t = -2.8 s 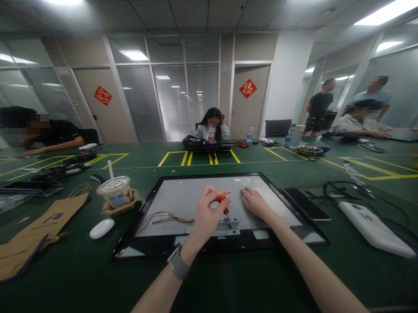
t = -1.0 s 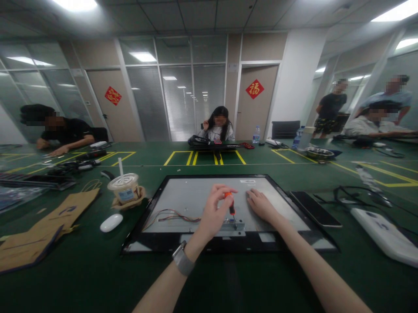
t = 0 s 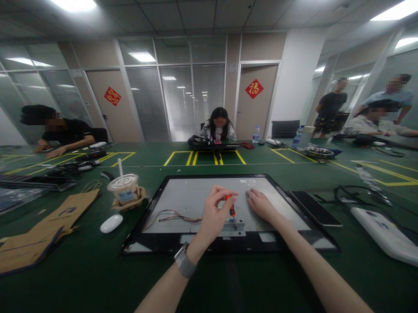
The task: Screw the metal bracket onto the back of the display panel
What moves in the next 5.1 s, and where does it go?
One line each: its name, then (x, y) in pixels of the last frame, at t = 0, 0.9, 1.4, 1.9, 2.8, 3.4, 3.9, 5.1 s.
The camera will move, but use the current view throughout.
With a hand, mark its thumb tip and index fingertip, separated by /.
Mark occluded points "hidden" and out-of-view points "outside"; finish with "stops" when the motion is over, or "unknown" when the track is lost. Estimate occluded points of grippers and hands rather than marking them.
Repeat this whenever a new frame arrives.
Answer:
left hand: (234, 196)/(238, 195) (232, 196)/(235, 193) (229, 194)/(233, 189) (229, 196)/(234, 186) (233, 199)/(238, 188) (234, 200)/(238, 192) stops

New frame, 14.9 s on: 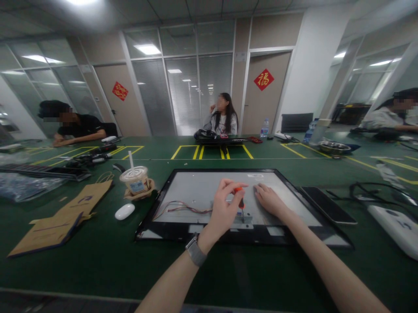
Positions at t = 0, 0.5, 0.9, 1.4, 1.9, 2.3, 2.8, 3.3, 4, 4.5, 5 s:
right hand: (257, 193)/(254, 187) (257, 193)/(254, 187) (257, 193)/(254, 187) (256, 193)/(254, 187) (256, 192)/(253, 187) (256, 193)/(253, 187) (256, 193)/(253, 187) (250, 197)/(252, 186) (254, 194)/(249, 179) unknown

